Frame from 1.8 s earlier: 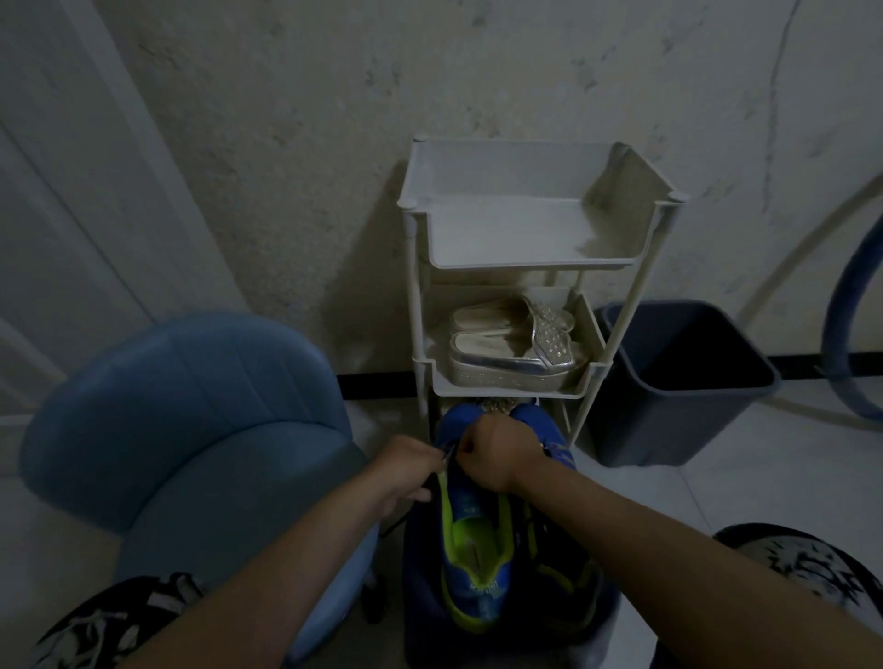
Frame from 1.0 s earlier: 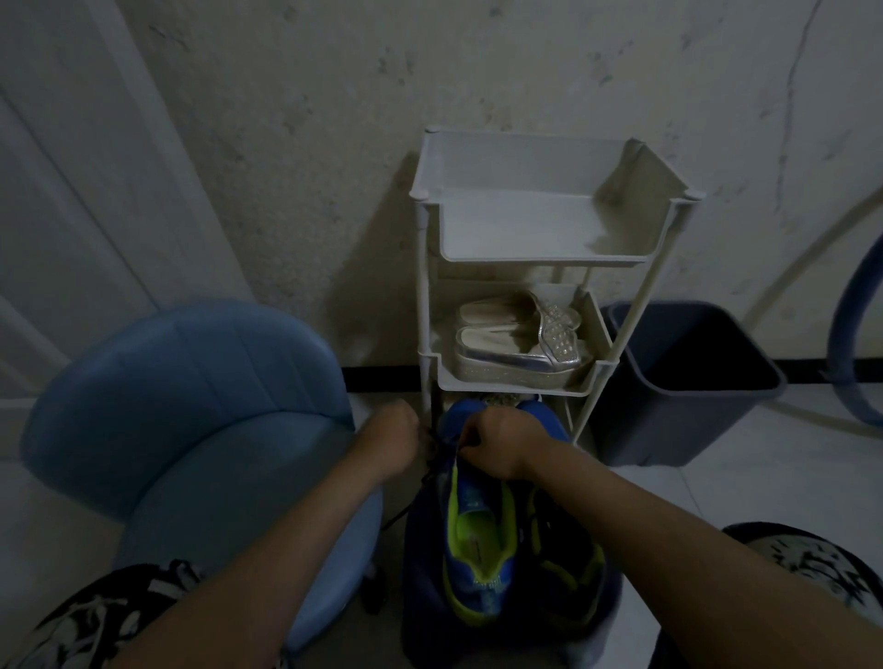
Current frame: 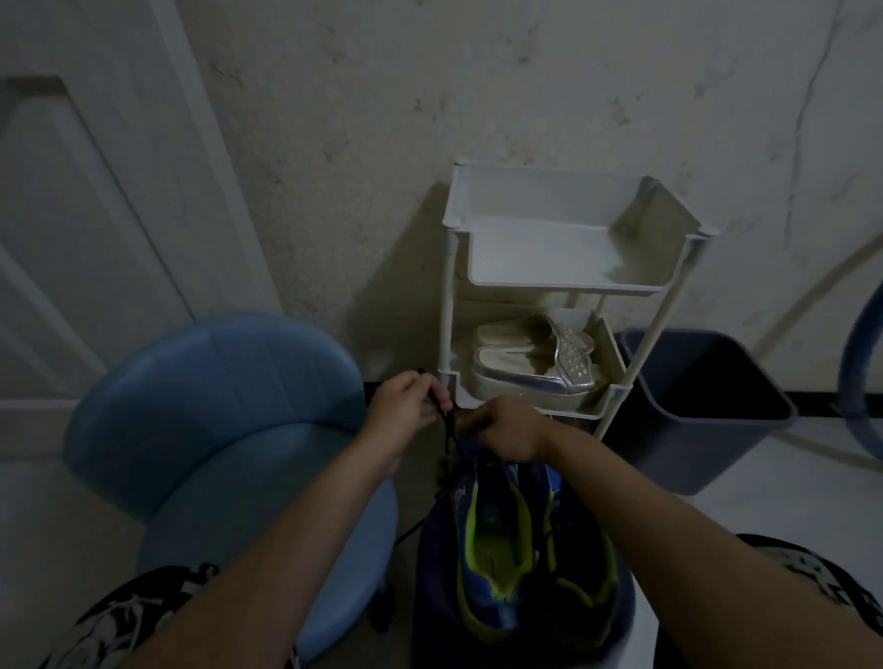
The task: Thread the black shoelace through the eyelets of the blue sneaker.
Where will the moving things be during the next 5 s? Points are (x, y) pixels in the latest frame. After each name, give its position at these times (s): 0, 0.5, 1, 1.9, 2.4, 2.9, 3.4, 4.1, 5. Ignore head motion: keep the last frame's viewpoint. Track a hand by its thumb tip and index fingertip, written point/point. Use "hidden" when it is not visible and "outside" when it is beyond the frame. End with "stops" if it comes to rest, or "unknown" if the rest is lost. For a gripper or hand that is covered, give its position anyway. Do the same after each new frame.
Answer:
black shoelace: (448, 425) (456, 423) (449, 432) (409, 513) (444, 451) (449, 389) (464, 419) (476, 408) (480, 455)
left hand: (426, 377)/(441, 392) (440, 421)/(455, 414) (438, 395)/(458, 401) (387, 489)/(379, 476) (437, 480)/(446, 482) (428, 345)/(451, 349) (472, 371)/(473, 400) (416, 379)/(417, 364) (482, 418)/(485, 424)
right hand: (479, 434)/(454, 431) (456, 394)/(459, 404) (491, 447)/(464, 451) (465, 455)/(464, 439) (452, 441)/(453, 453) (470, 415)/(468, 434) (482, 402)/(477, 409) (521, 423)/(532, 443) (502, 456)/(512, 447)

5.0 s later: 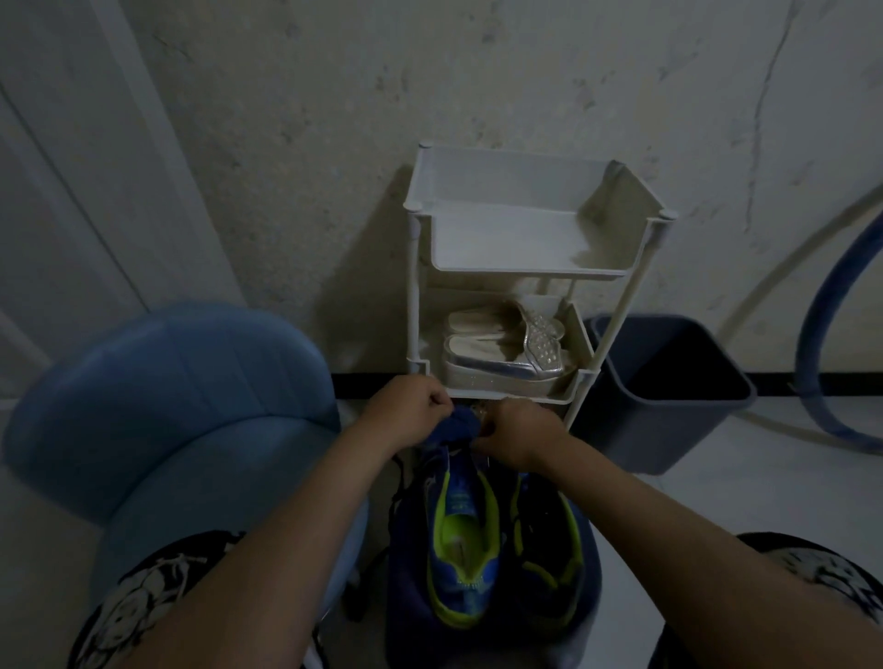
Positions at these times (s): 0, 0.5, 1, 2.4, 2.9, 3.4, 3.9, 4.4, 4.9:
black shoelace: (448, 444) (471, 455) (475, 454) (502, 392) (495, 387) (490, 392) (482, 421) (480, 402) (453, 394)
left hand: (450, 407)/(453, 413) (462, 450)/(460, 453) (470, 455)/(469, 458) (501, 402)/(499, 418) (474, 383)/(488, 383) (493, 373)/(492, 388) (451, 438)/(464, 436) (446, 377)/(458, 353) (447, 371)/(460, 387)
right hand: (470, 444)/(482, 434) (482, 456)/(501, 458) (484, 462)/(500, 460) (511, 391)/(503, 401) (496, 385)/(489, 406) (504, 370)/(487, 386) (488, 398)/(482, 423) (473, 365)/(460, 391) (454, 370)/(454, 407)

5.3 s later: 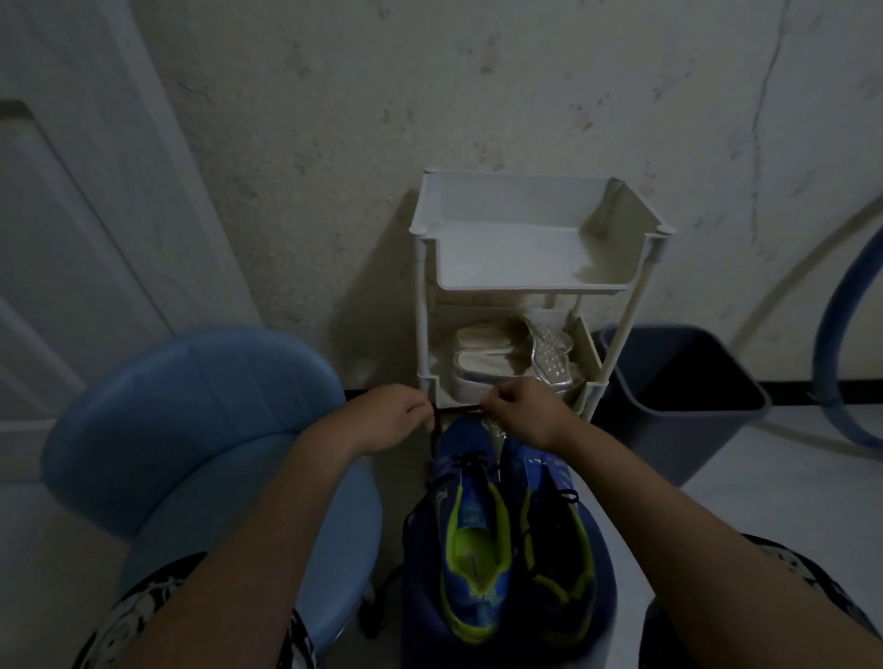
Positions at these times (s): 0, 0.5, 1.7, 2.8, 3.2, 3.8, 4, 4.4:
black shoelace: (453, 411) (460, 444) (462, 449) (452, 478) (453, 477) (434, 453) (439, 442) (435, 429)
left hand: (429, 406)/(431, 431) (459, 428)/(455, 455) (467, 423)/(463, 447) (449, 490)/(444, 484) (445, 486)/(447, 486) (408, 429)/(416, 434) (421, 399)/(427, 408) (450, 473)/(452, 471)
right hand: (484, 395)/(494, 419) (461, 435)/(446, 417) (469, 433)/(462, 434) (464, 470)/(467, 470) (462, 475)/(478, 484) (457, 464)/(465, 467) (445, 460)/(446, 456) (440, 411)/(441, 427)

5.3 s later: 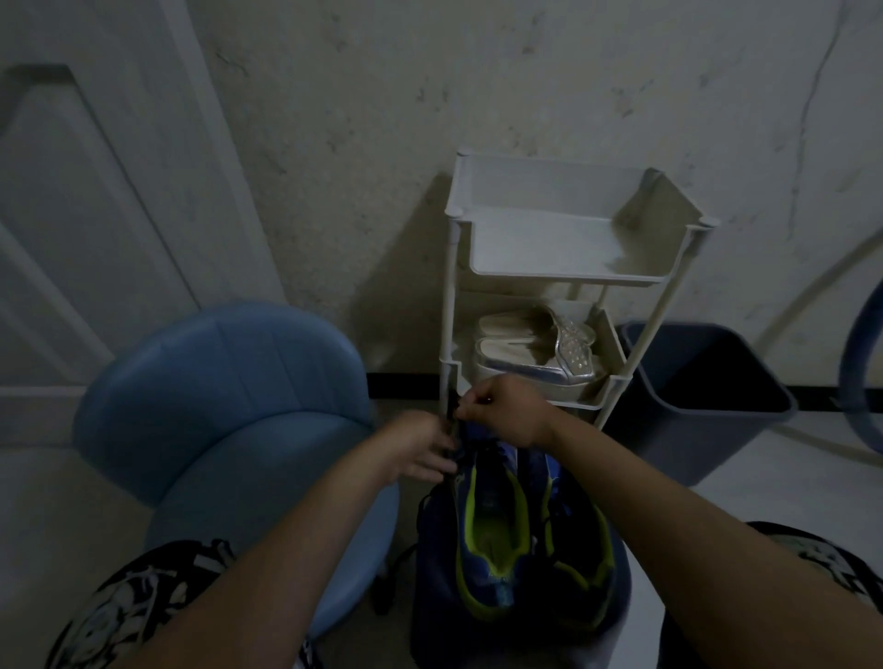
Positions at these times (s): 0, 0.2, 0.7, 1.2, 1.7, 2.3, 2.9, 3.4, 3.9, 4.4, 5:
black shoelace: (457, 429) (459, 427) (434, 446) (402, 490) (440, 446) (444, 381) (469, 366) (452, 433) (489, 433) (494, 455) (509, 460)
left hand: (445, 426)/(455, 431) (473, 444)/(474, 453) (397, 405)/(412, 413) (359, 478)/(345, 456) (439, 461)/(451, 477) (436, 328)/(456, 329) (424, 351)/(432, 373) (449, 377)/(457, 361) (509, 404)/(499, 422) (487, 439)/(488, 450) (494, 461)/(485, 476)
right hand: (459, 407)/(462, 417) (460, 408)/(460, 419) (469, 449)/(459, 450) (463, 454)/(463, 435) (444, 418)/(442, 413) (489, 399)/(488, 378) (516, 389)/(516, 405) (513, 411)/(515, 427) (504, 414)/(508, 413) (510, 458)/(522, 455) (521, 466)/(533, 463)

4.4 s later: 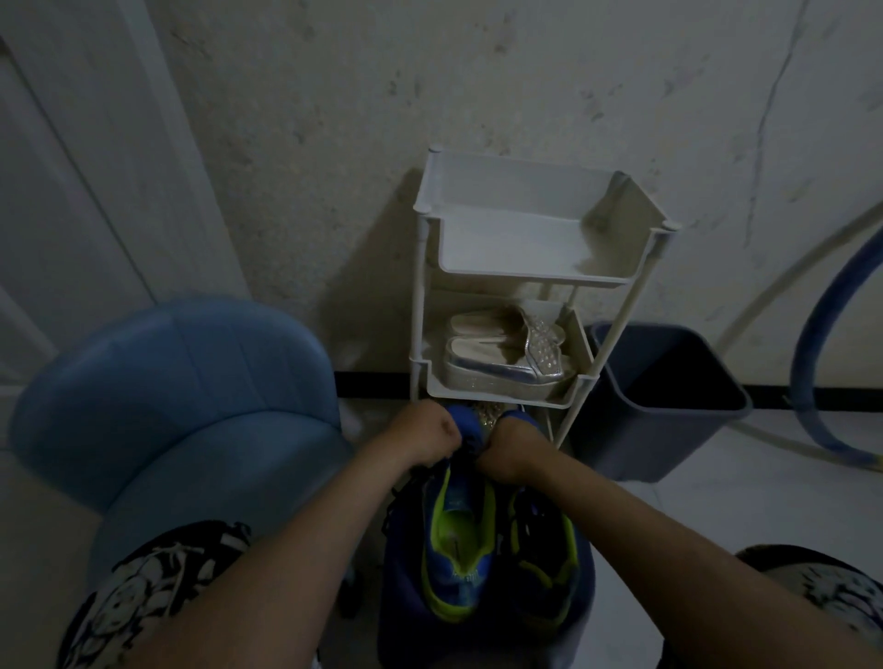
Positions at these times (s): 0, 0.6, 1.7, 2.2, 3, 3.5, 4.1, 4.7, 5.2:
black shoelace: (462, 455) (478, 460) (503, 428) (493, 404) (496, 410) (489, 434) (480, 419) (462, 408) (460, 437)
left hand: (456, 439)/(457, 450) (463, 461)/(453, 477) (488, 438)/(484, 448) (496, 360)/(507, 372) (498, 389)/(499, 404) (464, 466)/(471, 446) (484, 378)/(496, 391) (411, 403)/(410, 426) (460, 420)/(452, 437)
right hand: (478, 458)/(491, 454) (489, 466)/(501, 463) (521, 395)/(517, 413) (489, 439)/(486, 448) (511, 375)/(496, 396) (494, 406)/(486, 426) (472, 381)/(474, 409) (523, 404)/(525, 414) (463, 434)/(453, 431)

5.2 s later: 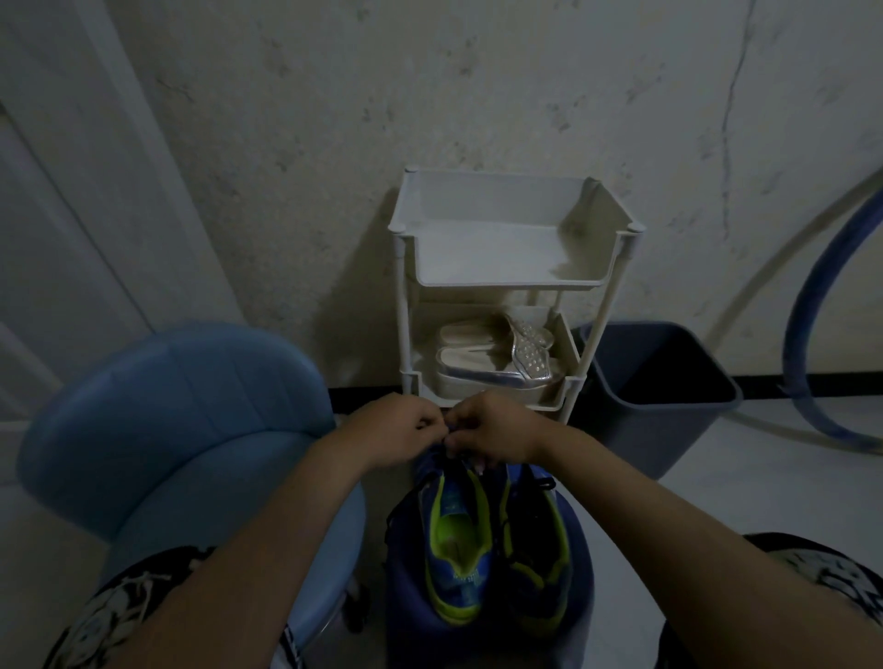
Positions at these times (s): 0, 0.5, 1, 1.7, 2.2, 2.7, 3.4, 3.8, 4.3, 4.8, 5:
black shoelace: (447, 444) (453, 443) (452, 454) (433, 477) (433, 473) (416, 446) (413, 425) (404, 410) (416, 430) (389, 476) (378, 479)
left hand: (446, 428)/(439, 445) (449, 430)/(444, 445) (449, 488)/(425, 494) (425, 485)/(424, 482) (424, 474)/(427, 481) (398, 423)/(401, 435) (426, 459)/(420, 470) (381, 363)/(397, 370) (430, 461)/(430, 471) (360, 463)/(358, 460) (342, 468)/(334, 460)
right hand: (450, 441)/(440, 439) (457, 445)/(447, 431) (470, 449)/(462, 438) (447, 467)/(457, 468) (442, 468)/(450, 475) (436, 443)/(429, 432) (407, 398)/(416, 415) (418, 438)/(420, 446) (410, 409)/(416, 425) (418, 460)/(410, 462) (412, 467)/(417, 461)

